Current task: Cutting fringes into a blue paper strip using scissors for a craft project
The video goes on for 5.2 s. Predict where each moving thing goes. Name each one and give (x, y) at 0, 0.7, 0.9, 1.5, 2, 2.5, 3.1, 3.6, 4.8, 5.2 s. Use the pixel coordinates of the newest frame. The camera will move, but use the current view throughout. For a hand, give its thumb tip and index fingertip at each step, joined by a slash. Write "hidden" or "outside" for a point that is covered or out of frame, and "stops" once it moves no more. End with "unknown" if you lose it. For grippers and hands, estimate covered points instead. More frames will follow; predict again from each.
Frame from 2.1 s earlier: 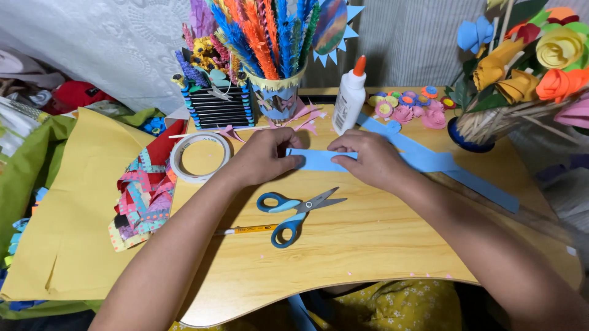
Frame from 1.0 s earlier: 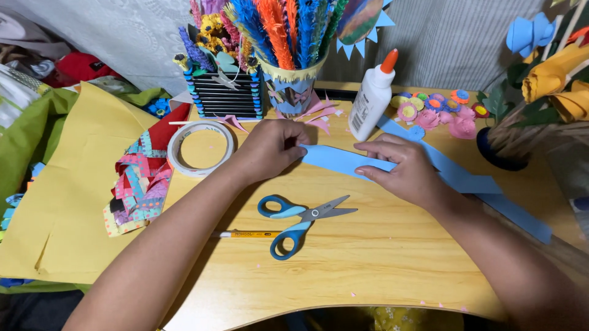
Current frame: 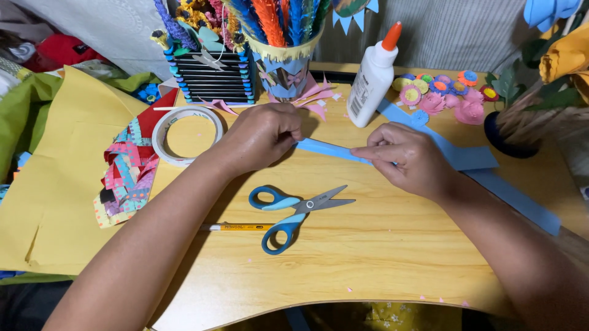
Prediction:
left hand: (293, 138)/(293, 140) (293, 140)/(295, 145) (293, 141)/(296, 146) (299, 140)/(300, 150) (304, 138)/(302, 148) (305, 141)/(305, 150) (287, 141)/(299, 152) (304, 149)/(300, 153) (299, 148)/(297, 153) (315, 151)/(313, 148)
right hand: (369, 153)/(354, 154) (372, 156)/(356, 155) (372, 156)/(356, 156) (371, 157)/(355, 161) (371, 158)/(354, 163) (370, 158)/(354, 163) (372, 158)/(353, 163) (372, 158)/(354, 162) (382, 159)/(366, 164) (383, 161)/(367, 164)

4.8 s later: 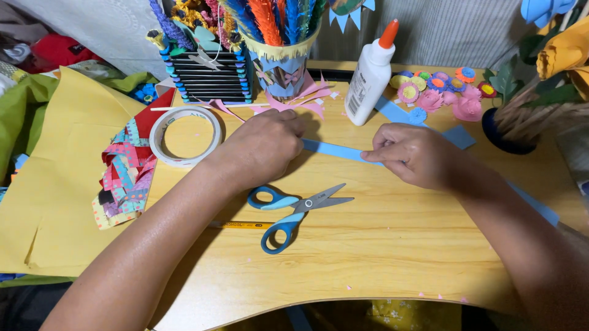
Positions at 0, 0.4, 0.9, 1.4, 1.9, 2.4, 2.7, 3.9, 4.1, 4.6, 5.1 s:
blue paper strip: (354, 154) (355, 155) (355, 155) (337, 148) (355, 156) (358, 157) (351, 155) (348, 154) (347, 154) (293, 130) (345, 153)
left hand: (298, 145)/(295, 150) (313, 148)/(311, 145) (316, 156)/(327, 144) (311, 144)/(320, 132) (304, 152)/(315, 134) (301, 152)/(316, 136) (298, 153)/(316, 137) (298, 152)/(317, 137) (299, 151)/(316, 136) (336, 164)/(342, 152) (298, 147)/(303, 137)
right hand: (381, 155)/(365, 161) (382, 157)/(365, 160) (382, 157)/(365, 161) (359, 153)/(344, 154) (366, 158)/(354, 148) (377, 163)/(362, 150) (377, 164)/(357, 153) (380, 164)/(356, 162) (379, 163)/(355, 161) (363, 156)/(355, 159) (369, 160)/(350, 148)

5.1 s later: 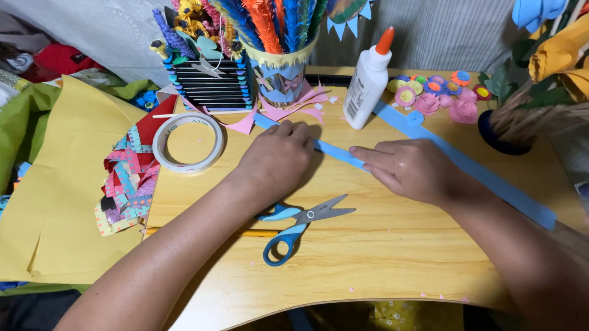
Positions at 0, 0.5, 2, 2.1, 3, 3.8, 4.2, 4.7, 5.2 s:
blue paper strip: (346, 157) (354, 160) (352, 160) (351, 160) (352, 158) (358, 160) (357, 161) stops
left hand: (300, 152)/(305, 143) (306, 160)/(325, 144) (303, 161)/(324, 145) (303, 160)/(324, 145) (330, 164)/(342, 150) (325, 162)/(341, 151) (324, 160)/(340, 152) (327, 160)/(341, 151) (324, 165)/(333, 153)
right hand: (370, 164)/(351, 153) (381, 168)/(364, 159) (388, 168)/(364, 166) (388, 168)/(364, 165) (378, 166)/(361, 159) (400, 172)/(381, 169) (401, 174)/(380, 172) (399, 176)/(379, 172) (394, 174)/(375, 169)

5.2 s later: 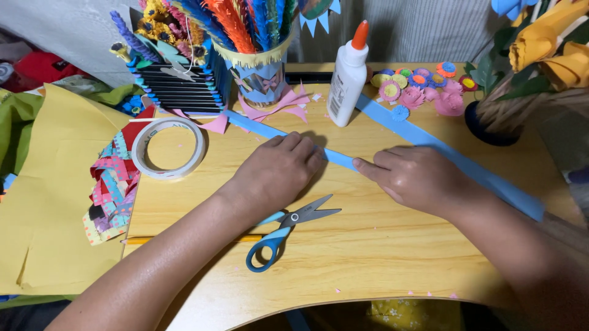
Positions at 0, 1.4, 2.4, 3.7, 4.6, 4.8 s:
blue paper strip: (337, 159) (327, 160) (325, 160) (335, 161) (276, 144) (276, 143)
left hand: (308, 164)/(317, 152) (297, 168)/(306, 159) (297, 167)/(307, 159) (316, 167)/(322, 161) stops

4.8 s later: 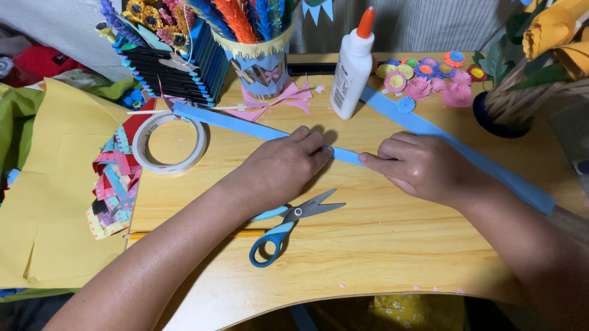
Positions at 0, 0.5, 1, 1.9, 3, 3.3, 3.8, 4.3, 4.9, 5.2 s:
blue paper strip: (276, 135) (276, 136) (276, 136) (281, 136) (277, 134) (277, 134) (276, 135) (271, 133) (317, 153) (321, 153)
left hand: (315, 160)/(325, 153) (315, 162)/(325, 154) (316, 162)/(327, 153) (324, 162)/(336, 153) (322, 162)/(332, 153) (324, 161)/(336, 153) (324, 162)/(335, 153) (323, 165)/(329, 155) (307, 154)/(308, 146) (310, 157)/(307, 152)
right hand: (378, 161)/(362, 162) (379, 161)/(368, 164) (384, 163)/(366, 164) (371, 159)/(364, 163) (368, 159)/(366, 165) (369, 159)/(368, 165) (377, 161)/(365, 166) (392, 163)/(369, 168) (358, 163)/(360, 150) (341, 158)/(347, 158)

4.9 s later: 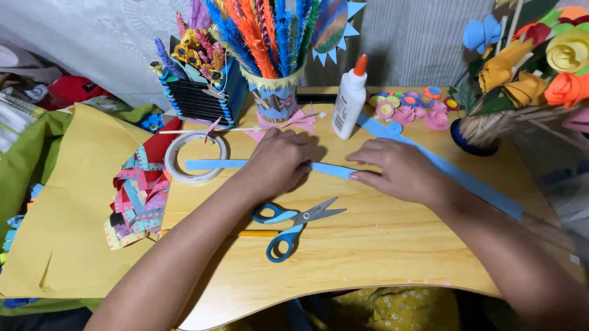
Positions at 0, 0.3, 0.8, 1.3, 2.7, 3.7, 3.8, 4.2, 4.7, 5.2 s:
blue paper strip: (318, 167) (321, 167) (340, 172) (343, 149) (402, 152) (402, 160) (404, 161) (414, 161) (429, 160) (436, 161)
blue-handled scissors: (298, 221) (298, 221) (298, 221) (298, 221) (298, 221) (295, 187) (303, 178) (295, 179) (303, 164) (335, 155)
left hand: (309, 169)/(309, 162) (311, 171)/(309, 166) (333, 178)/(333, 165) (278, 143)/(288, 133) (293, 122)/(288, 122) (305, 188)/(303, 175) (308, 175)/(304, 160) (276, 198)/(279, 177) (281, 187)/(284, 176) (330, 190)/(329, 168)
right hand: (353, 174)/(354, 164) (338, 172)/(342, 171) (366, 178)/(372, 181) (440, 172)/(441, 175) (384, 127)/(347, 121) (337, 144)/(339, 132) (340, 143)/(339, 133) (350, 138)/(347, 130) (364, 132)/(363, 122) (367, 129)/(371, 121)

